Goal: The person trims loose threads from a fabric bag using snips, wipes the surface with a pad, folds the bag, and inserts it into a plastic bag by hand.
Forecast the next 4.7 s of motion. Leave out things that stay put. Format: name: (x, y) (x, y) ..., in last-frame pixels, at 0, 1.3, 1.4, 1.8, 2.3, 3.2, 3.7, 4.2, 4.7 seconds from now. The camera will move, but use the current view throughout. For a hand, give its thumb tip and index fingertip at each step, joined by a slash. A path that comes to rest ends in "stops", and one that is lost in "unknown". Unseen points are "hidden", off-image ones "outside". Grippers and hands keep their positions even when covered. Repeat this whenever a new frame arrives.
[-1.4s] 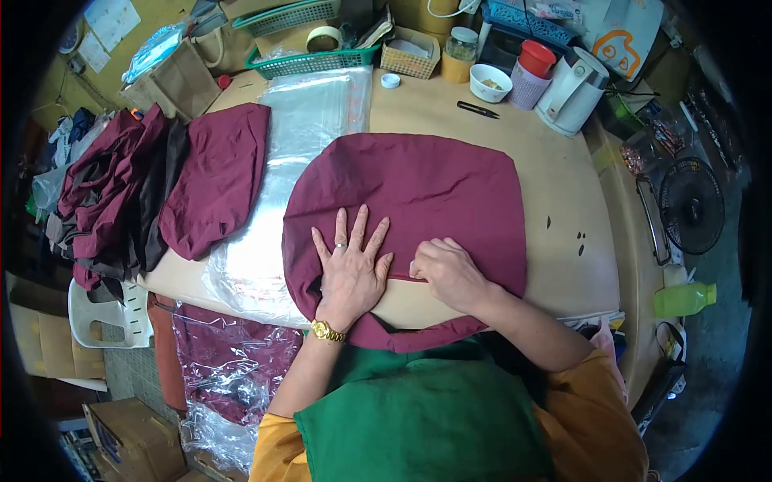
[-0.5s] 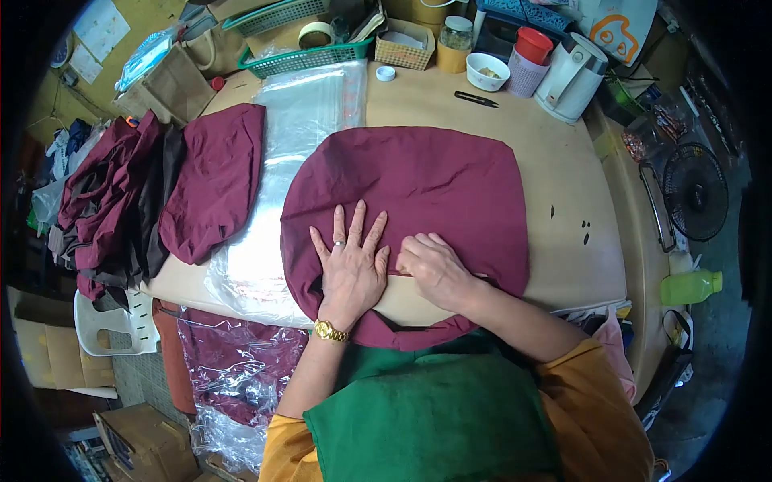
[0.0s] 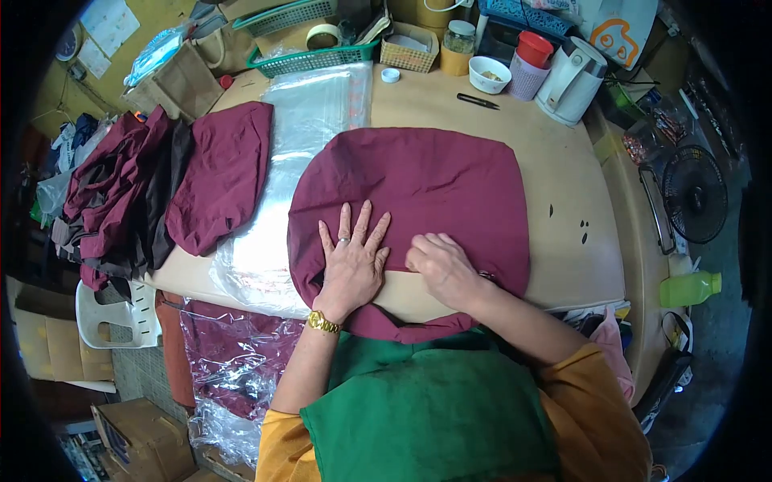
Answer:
maroon fabric shoulder bag: (416, 196) (423, 200) (420, 199) (424, 207) (423, 208) (425, 208) (411, 154) (416, 159) (417, 159)
small white wiping pad: hidden (426, 253) (420, 273) (415, 262) hidden hidden hidden (369, 250) hidden
left hand: (384, 250)/(385, 214) (383, 270)/(386, 257) (386, 263)/(388, 254) (400, 258)/(390, 250) (399, 258)/(383, 252) (382, 265)/(373, 253) (374, 291)/(369, 250) (376, 291)/(367, 259) (377, 294)/(370, 262)
right hand: (419, 262)/(419, 265) (437, 263)/(435, 264) (435, 275)/(433, 275) (427, 267)/(424, 266) (413, 270)/(411, 268) (422, 259)/(421, 258) (416, 187)/(415, 186) (374, 252)/(375, 252) (377, 276)/(379, 279)

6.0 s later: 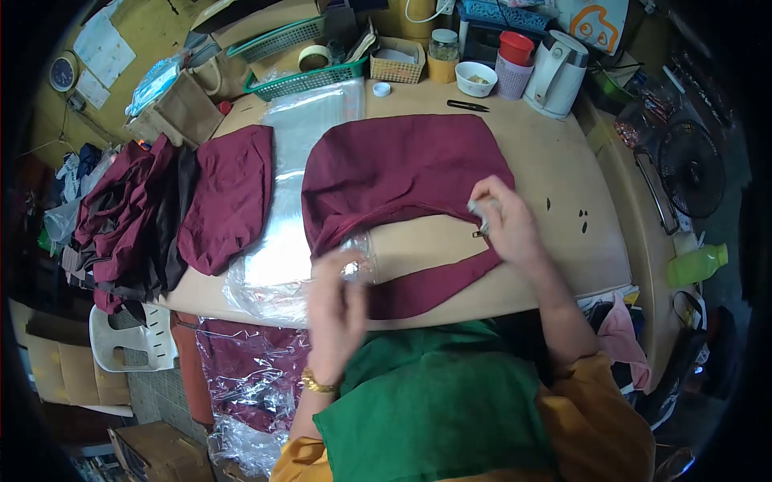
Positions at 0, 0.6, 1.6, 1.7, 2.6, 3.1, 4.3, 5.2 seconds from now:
maroon fabric shoulder bag: (404, 169) (373, 171) (359, 182) (361, 182) (358, 185) (364, 187) (365, 192) (386, 208)
small white wiping pad: (478, 211) (429, 207) (430, 242) (426, 262) (411, 238) (435, 234) (423, 251) (461, 111)
left hand: (362, 283)/(357, 254) (446, 250)/(438, 245) (423, 273)/(419, 233) (428, 268)/(416, 229) (422, 269)/(392, 223) (429, 264)/(416, 244) (425, 269)/(418, 235) (323, 278)/(313, 277)
right hand: (486, 203)/(475, 196) (424, 193)/(434, 198) (436, 236)/(435, 235) (435, 258)/(437, 259) (412, 239)/(415, 236) (434, 228)/(436, 230) (433, 251)/(435, 249) (455, 266)/(462, 260)

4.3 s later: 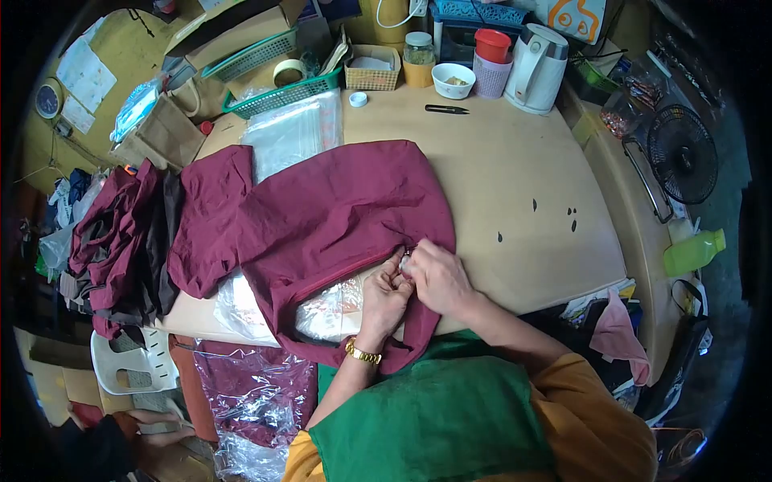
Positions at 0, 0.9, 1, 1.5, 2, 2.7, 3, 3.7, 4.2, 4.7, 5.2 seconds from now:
maroon fabric shoulder bag: (344, 208) (364, 224) (370, 222) (373, 225) (367, 230) (382, 255) (301, 50) (387, 242) (395, 250) (354, 265) (360, 262)
small white wiping pad: (407, 264) (438, 116) stops
left hand: (409, 283)/(401, 248) (308, 298)/(298, 297) (314, 297)/(304, 297) (320, 303)/(309, 305) (315, 313)/(305, 316) (268, 241)/(271, 246) (108, 173)/(110, 148) (323, 302)/(303, 281) (290, 265)/(296, 276) (451, 250)/(441, 245) (443, 237)/(434, 238)
right hand: (414, 264)/(416, 263) (438, 279)/(445, 271) (446, 277)/(449, 269) (459, 273)/(457, 263) (460, 273)/(456, 267) (448, 171)/(445, 162) outside (494, 232)/(495, 219) (490, 208)/(490, 210) (460, 227)/(464, 242) (502, 240)/(503, 249)

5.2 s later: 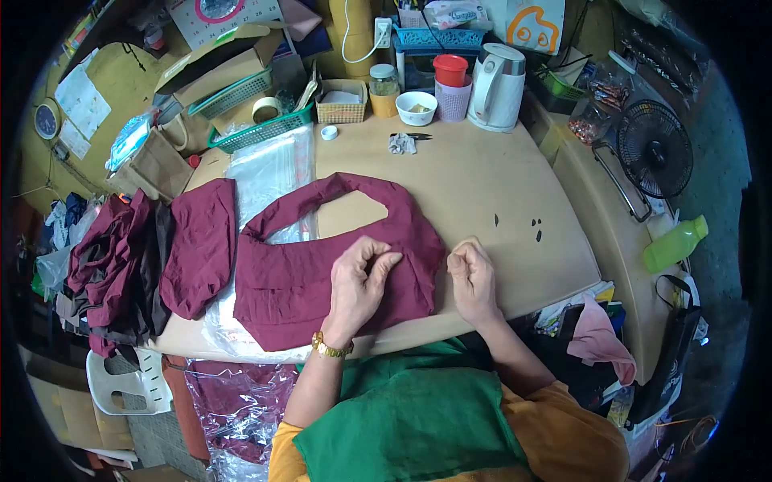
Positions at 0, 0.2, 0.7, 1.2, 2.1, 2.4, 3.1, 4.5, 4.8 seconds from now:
maroon fabric shoulder bag: (320, 280) (315, 279) (321, 276) (335, 273) (335, 274) (367, 270) (353, 269) (368, 267) (372, 267)
left hand: (393, 255)/(385, 257) (387, 240)/(377, 245) (415, 276)/(406, 273) (425, 291)/(428, 284) (418, 268)/(398, 245) (303, 298)/(296, 300) (283, 322)/(288, 340) (346, 284)/(322, 249) (341, 285)/(315, 256)
right hand: (448, 253)/(453, 263) (436, 278)/(435, 297) (440, 271)/(440, 279) (435, 271)/(434, 282) (432, 242)/(436, 240) (464, 220)/(465, 225) (465, 217)/(467, 227) (400, 272)/(405, 226) (403, 275)/(408, 230)

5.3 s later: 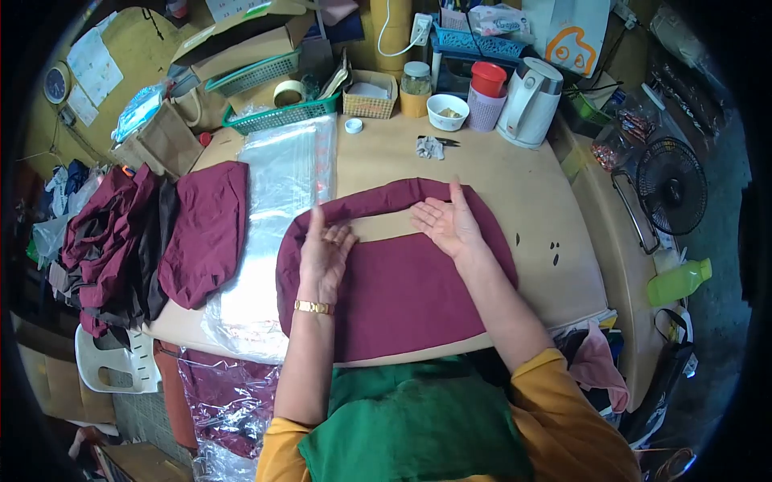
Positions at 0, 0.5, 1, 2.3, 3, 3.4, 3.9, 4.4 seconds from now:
maroon fabric shoulder bag: (398, 289) (395, 282) (377, 284) (397, 279) (430, 281) (419, 280) (396, 285) (410, 280)
left hand: (314, 209)/(335, 218) (276, 242)/(295, 226) (290, 242)/(307, 229) (394, 226)/(406, 241) (443, 231)/(445, 232) (394, 287)/(375, 249) (360, 270)/(335, 230) (326, 357)/(330, 347)
right hand: (454, 177)/(424, 201) (489, 209)/(470, 194) (292, 224)/(303, 214) (396, 209)/(416, 207) (455, 168)/(460, 172) (493, 208)/(501, 198) (437, 280)/(444, 238) (513, 302)/(516, 301)

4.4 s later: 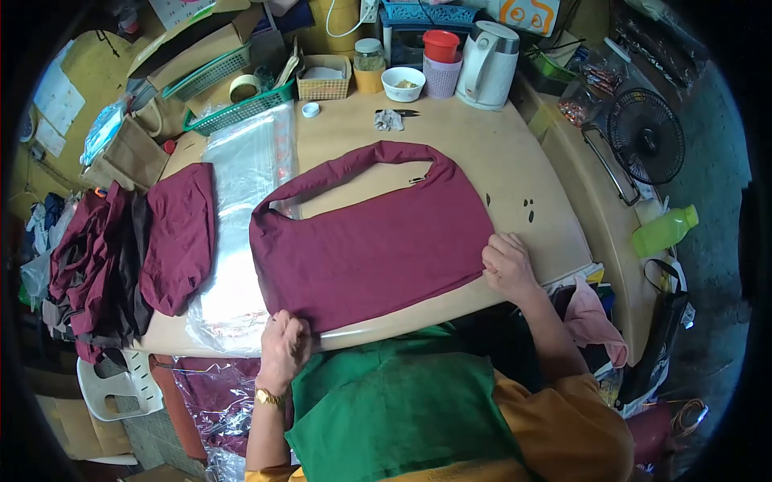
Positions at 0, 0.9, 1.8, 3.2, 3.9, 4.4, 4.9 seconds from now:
maroon fabric shoulder bag: (376, 251) (374, 251) (374, 230) stops
clear plastic bag: hidden hidden (214, 254) (227, 249) (230, 257) (185, 355) (169, 402)
left hand: (307, 342)/(308, 330) (370, 270)/(346, 231) (227, 316)/(226, 311) (210, 279)/(202, 265) (202, 319)/(204, 305) (131, 445)/(132, 423) (243, 385)/(236, 376)
right hand: (489, 263)/(492, 261) (404, 256)/(409, 212) (208, 281)/(211, 272) (227, 292)/(218, 266) (209, 323)/(199, 301) (216, 311)/(213, 302) (206, 340)/(211, 363)

